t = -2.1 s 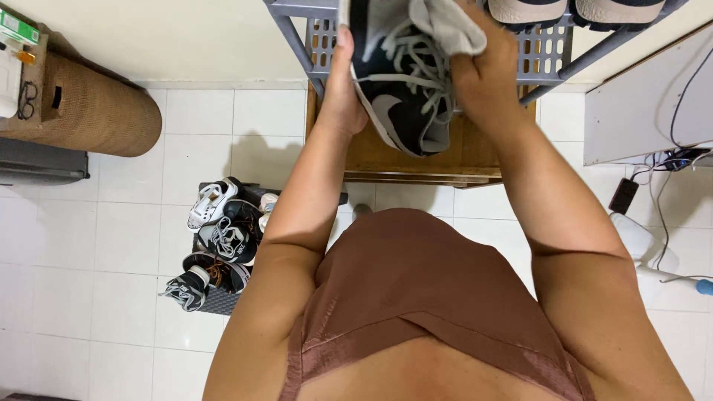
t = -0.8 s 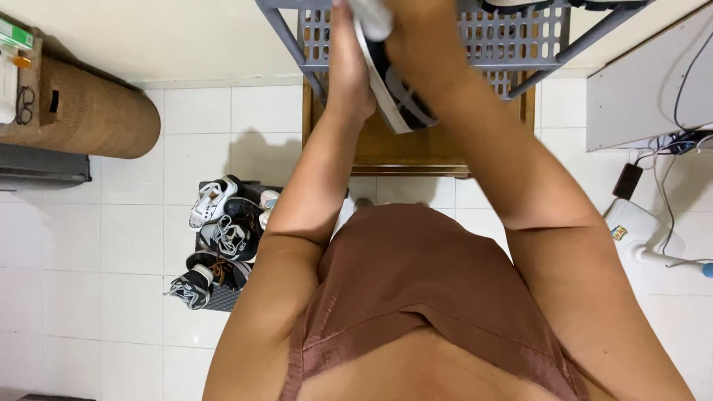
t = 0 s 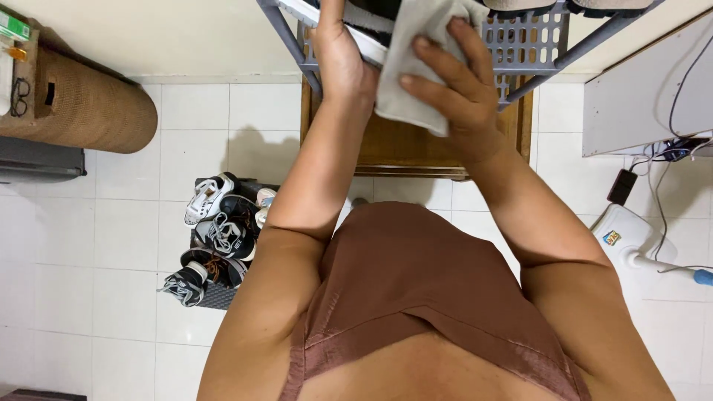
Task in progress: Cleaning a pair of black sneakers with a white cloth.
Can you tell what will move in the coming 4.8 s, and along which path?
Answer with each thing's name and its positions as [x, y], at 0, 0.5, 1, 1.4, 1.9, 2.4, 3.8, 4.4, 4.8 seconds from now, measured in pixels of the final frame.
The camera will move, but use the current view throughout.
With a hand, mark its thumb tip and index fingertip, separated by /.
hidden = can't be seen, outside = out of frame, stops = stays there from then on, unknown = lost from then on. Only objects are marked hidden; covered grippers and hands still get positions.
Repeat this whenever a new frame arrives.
black and grey sneaker: [370, 22] [359, 16] [359, 25] [349, 41] [344, 62] [363, 72] [400, 62] [408, 64] [406, 99]
white cloth: [421, 61] [478, 47] [481, 49] [473, 43] [430, 104] [453, 86] [464, 9] [364, 68] [394, 34]
left hand: outside outside outside [302, 8]/outside [308, 35]/[341, 14] [335, 60]/[375, 37] [392, 87]/[387, 49] [398, 88]/[396, 48] [401, 92]/[398, 51]
right hand: [408, 90]/[407, 82] [460, 54]/[462, 46] [457, 58]/[460, 50] [460, 61]/[460, 41] [418, 128]/[416, 108] [464, 85]/[449, 73] [451, 27]/outside [373, 79]/[358, 71] [392, 62]/[380, 47]

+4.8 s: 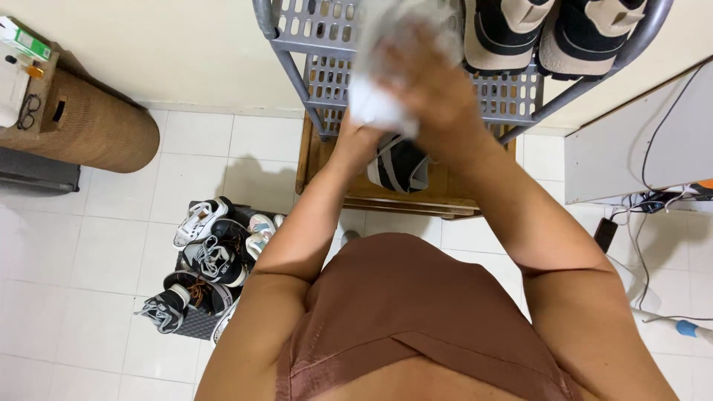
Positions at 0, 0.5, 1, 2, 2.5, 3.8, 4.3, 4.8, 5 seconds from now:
black and grey sneaker: [399, 128] [404, 122] [393, 119] [373, 77] [376, 82] [390, 122] [395, 126] [402, 103] [390, 112]
white cloth: [390, 69] [381, 89] [374, 73] [415, 101] [455, 114] [393, 85] [384, 76] [443, 41] [387, 70]
left hand: [394, 122]/[393, 87] [393, 117]/[393, 89] [349, 82]/[387, 58] [344, 57]/[338, 30] [319, 62]/[314, 33] [346, 85]/[378, 72] [357, 87]/[373, 66] [389, 104]/[389, 87] [368, 91]/[375, 82]
right hand: [387, 93]/[378, 79] [379, 113]/[370, 94] [383, 88]/[366, 66] [403, 125]/[401, 117] [437, 143]/[439, 131] [401, 90]/[386, 65] [398, 83]/[385, 57] [457, 49]/[444, 50] [428, 65]/[388, 45]

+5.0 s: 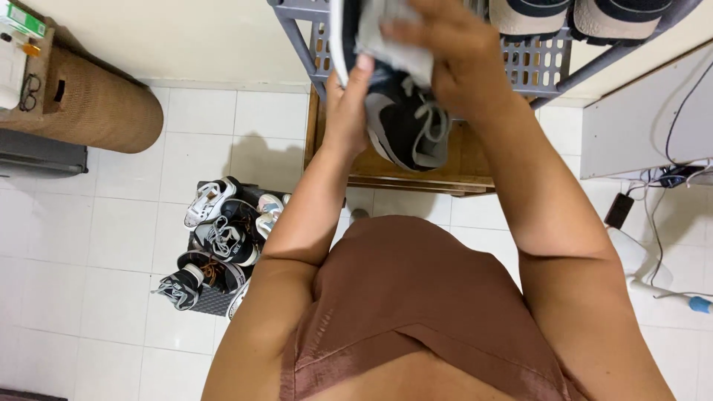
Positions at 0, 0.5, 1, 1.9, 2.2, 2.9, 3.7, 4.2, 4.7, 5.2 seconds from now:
black and grey sneaker: [399, 87] [378, 85] [371, 63] [398, 84] [398, 84] [397, 78] [329, 52] [348, 49] [367, 42] outside
white cloth: [396, 39] [388, 49] [397, 55] [420, 44] [421, 41] outside [378, 69] [416, 76] outside [481, 27]
left hand: [375, 63]/[382, 53] [353, 45]/[362, 31] [354, 34]/[357, 13] [377, 56]/[387, 33] [374, 56]/[381, 34] [381, 78]/[384, 59] [286, 35]/[338, 11] [275, 18]/outside [300, 31]/outside outside
right hand: [441, 33]/[396, 10] [411, 56]/[381, 49] [401, 70]/[388, 56] [419, 49]/[415, 48] [435, 36]/[429, 26] outside [383, 112]/[378, 88] [412, 122]/[412, 98] [452, 11]/outside [445, 50]/[449, 19]

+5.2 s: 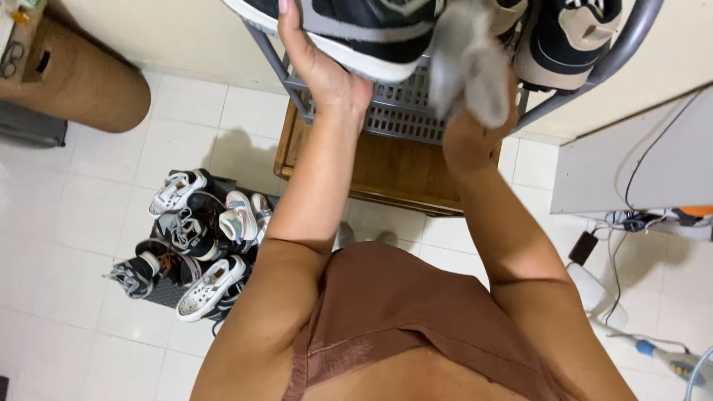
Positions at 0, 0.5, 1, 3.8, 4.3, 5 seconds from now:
black and grey sneaker: [351, 22] [352, 21] [392, 65] [408, 121] [414, 118] [383, 99]
white cloth: [470, 65] [449, 79] [485, 92] [432, 81] [418, 91] [400, 104]
left hand: [291, 7]/outside [304, 30]/outside [366, 46]/[326, 6] [378, 105]/[391, 81] [381, 88]/[399, 69] [345, 65]/[387, 67]
right hand: [436, 81]/[442, 53] [427, 99]/[435, 78] [465, 107]/[474, 92] [441, 78]/[423, 70] unknown

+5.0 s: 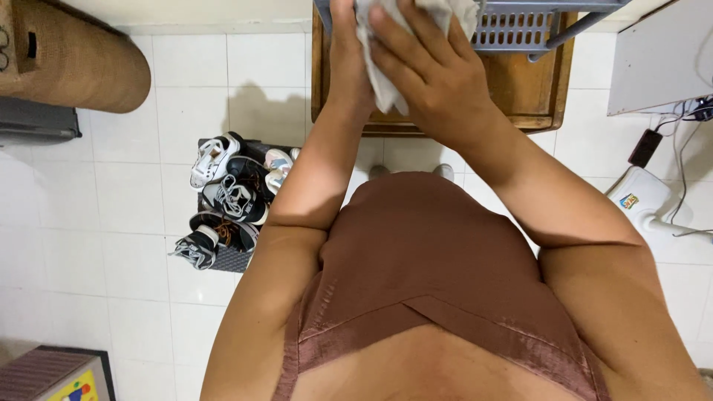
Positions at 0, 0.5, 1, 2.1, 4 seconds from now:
black and grey sneaker: [387, 37] [358, 26] [386, 25] [403, 38] [396, 49]
white cloth: [407, 39] [413, 51] [432, 88] outside hidden
left hand: [337, 3]/outside outside outside [393, 21]/outside [339, 12]/outside
right hand: [411, 64]/[385, 44] [405, 85]/[390, 72] [423, 128]/[407, 111] [417, 14]/outside unknown

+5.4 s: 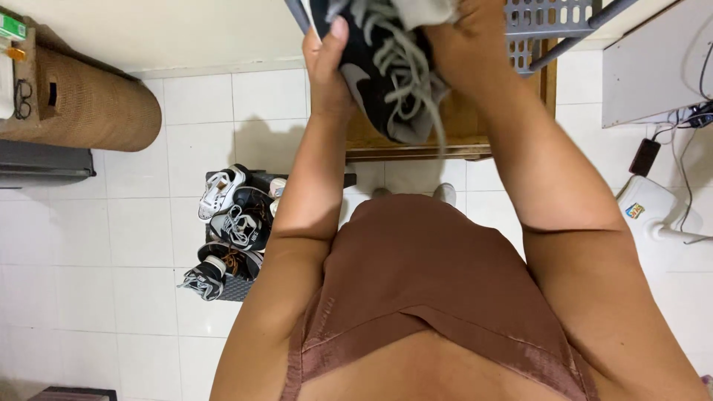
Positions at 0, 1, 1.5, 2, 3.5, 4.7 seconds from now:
black and grey sneaker: [384, 58] [343, 8] [316, 19] [332, 38] [382, 110] [407, 67]
white cloth: [426, 11] [462, 56] [462, 42] [439, 46] [367, 76] hidden
left hand: [327, 25]/[344, 10] outside [250, 29]/outside [257, 36]/[264, 2] [317, 32]/[337, 23] [357, 37]/[353, 7]
right hand: [431, 16]/[416, 4] [460, 67]/[452, 51] [434, 64]/[435, 57] [421, 76]/[421, 66] [371, 105]/[362, 95] unknown

